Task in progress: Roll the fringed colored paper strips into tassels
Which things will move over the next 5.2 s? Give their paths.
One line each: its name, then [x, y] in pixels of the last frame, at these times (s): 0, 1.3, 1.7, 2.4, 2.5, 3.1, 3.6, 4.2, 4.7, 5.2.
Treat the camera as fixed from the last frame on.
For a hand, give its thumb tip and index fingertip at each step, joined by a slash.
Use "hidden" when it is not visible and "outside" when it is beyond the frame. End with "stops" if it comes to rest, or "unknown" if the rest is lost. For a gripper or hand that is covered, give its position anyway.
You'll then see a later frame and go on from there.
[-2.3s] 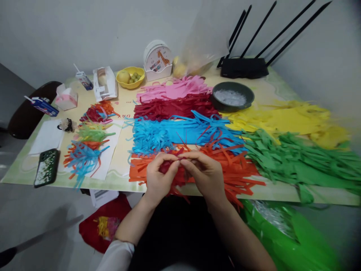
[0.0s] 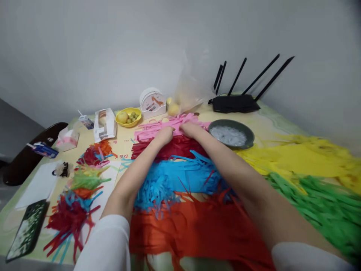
pink fringed paper strip: [171, 125] [177, 124] [174, 121] [92, 105] [103, 121] [192, 244] outside outside outside outside
left hand: [172, 133]/[175, 132] [171, 131]/[173, 132] [165, 119]/[167, 119] [74, 106]/[77, 106] [98, 130]/[99, 129] [156, 235]/[170, 232] [172, 270]/outside [154, 262]/outside outside [190, 265]/[182, 256]
right hand: [178, 133]/[179, 129] [187, 130]/[185, 130] [167, 133]/[169, 130] [173, 122]/[171, 122] [157, 140]/[156, 128] [237, 250]/[210, 238] outside outside [205, 261]/[207, 266] [218, 268]/[215, 264]

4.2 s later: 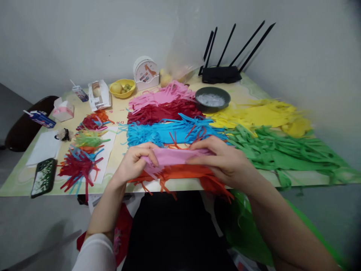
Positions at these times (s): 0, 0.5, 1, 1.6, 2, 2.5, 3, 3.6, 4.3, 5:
pink fringed paper strip: [172, 157] [172, 164] [175, 164] [175, 161] [176, 161] [175, 165] [176, 160] [176, 163] [178, 164] [178, 171]
left hand: [146, 162]/[159, 168] [146, 171]/[163, 176] [170, 161]/[165, 163] [163, 161]/[160, 167] [167, 162]/[167, 156] [168, 162]/[166, 166] [165, 161]/[167, 163] [167, 164]/[169, 163] [167, 166]/[170, 166] [170, 169]/[177, 168]
right hand: [206, 161]/[188, 166] [179, 160]/[180, 165] [186, 161]/[185, 163] [196, 164]/[186, 168] [186, 161]/[183, 155] [183, 164]/[181, 168] [189, 163]/[182, 163] [187, 165]/[181, 161] [189, 167]/[186, 169] [182, 175]/[177, 177]

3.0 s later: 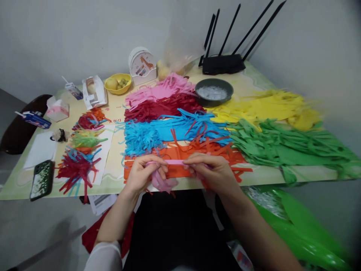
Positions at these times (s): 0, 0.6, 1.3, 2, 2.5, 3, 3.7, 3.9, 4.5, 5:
pink fringed paper strip: [175, 162] [175, 164] [178, 166] [178, 173] [176, 155] [159, 144] [166, 146] [163, 151] [155, 175] [156, 175]
left hand: [162, 164]/[165, 165] [165, 166]/[167, 165] [165, 169]/[168, 169] [169, 172]/[175, 171] [170, 157]/[178, 153] [142, 132]/[146, 137] [163, 136]/[166, 135] [164, 139]/[165, 135] [166, 157]/[168, 156] [164, 157]/[166, 158]
right hand: [189, 164]/[181, 165] [187, 166]/[180, 162] [189, 169]/[185, 171] [181, 178]/[176, 179] [175, 160]/[170, 160] [204, 87]/[203, 92] [199, 89]/[201, 92] [178, 123]/[180, 123] [166, 156]/[169, 153] [165, 159]/[167, 156]

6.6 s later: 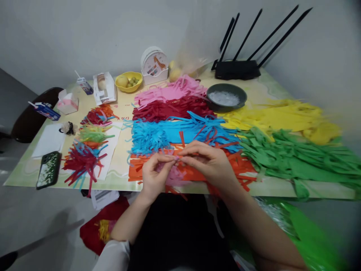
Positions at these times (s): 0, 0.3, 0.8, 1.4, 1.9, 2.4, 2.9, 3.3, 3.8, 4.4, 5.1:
pink fringed paper strip: [174, 175] [174, 176] [168, 176] [69, 175] [79, 171] stops
yellow fringed paper strip: [281, 117] [281, 117] [281, 117] [281, 117] [281, 117] [306, 102] [299, 104] [298, 97] [224, 24] [169, 142] [180, 161]
left hand: [174, 161]/[174, 161] [176, 162]/[173, 159] [174, 161]/[165, 165] [97, 164]/[100, 162] [173, 137]/[173, 134] [288, 113]/[287, 114] [288, 112]/[283, 113] [292, 80]/[294, 80] [190, 29]/[189, 29] [151, 146]/[157, 141] [154, 162]/[166, 159]
right hand: [179, 158]/[177, 157] [177, 158]/[176, 161] [181, 152]/[176, 157] [183, 174]/[180, 163] [322, 115]/[311, 117] unknown

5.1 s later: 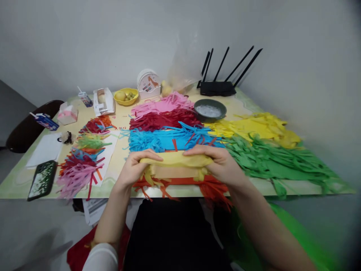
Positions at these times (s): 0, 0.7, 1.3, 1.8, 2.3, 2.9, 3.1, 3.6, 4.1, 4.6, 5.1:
yellow fringed paper strip: [173, 163] [172, 171] [172, 173] [172, 171] [173, 173] [172, 170] [171, 170] [173, 170] [174, 168] [174, 176] [171, 176]
left hand: [151, 164]/[162, 160] [161, 170]/[161, 157] [157, 168]/[160, 168] [158, 170]/[153, 172] [159, 169]/[156, 170] [157, 169]/[162, 174] [160, 170]/[160, 177] [163, 168]/[162, 171] [162, 167]/[166, 166] [166, 172]/[172, 170] [160, 171]/[169, 170]
right hand: [204, 164]/[183, 157] [186, 166]/[181, 158] [189, 170]/[186, 169] [189, 170]/[190, 176] [188, 170]/[188, 170] [192, 172]/[185, 173] [192, 170]/[185, 174] [187, 168]/[188, 169] [187, 167]/[183, 167] [187, 175]/[180, 181] [175, 172]/[170, 174]

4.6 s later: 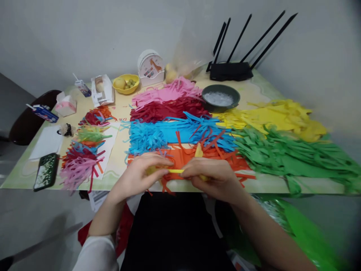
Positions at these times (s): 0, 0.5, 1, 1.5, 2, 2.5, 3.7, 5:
yellow fringed paper strip: [175, 171] [173, 171] [172, 161] [155, 133] [155, 146] [160, 149] [162, 154] [163, 171]
left hand: [166, 171]/[172, 168] [160, 169]/[170, 167] [162, 153]/[169, 149] [133, 126]/[138, 127] [147, 122]/[149, 123] [158, 131]/[159, 132] [166, 139]/[167, 138] [167, 163]/[173, 159]
right hand: [190, 175]/[181, 181] [176, 172]/[170, 172] [168, 153]/[163, 157] [203, 93]/[200, 95] [216, 102]/[219, 98] [227, 87]/[225, 87] [181, 131]/[180, 129] [172, 158]/[174, 158]

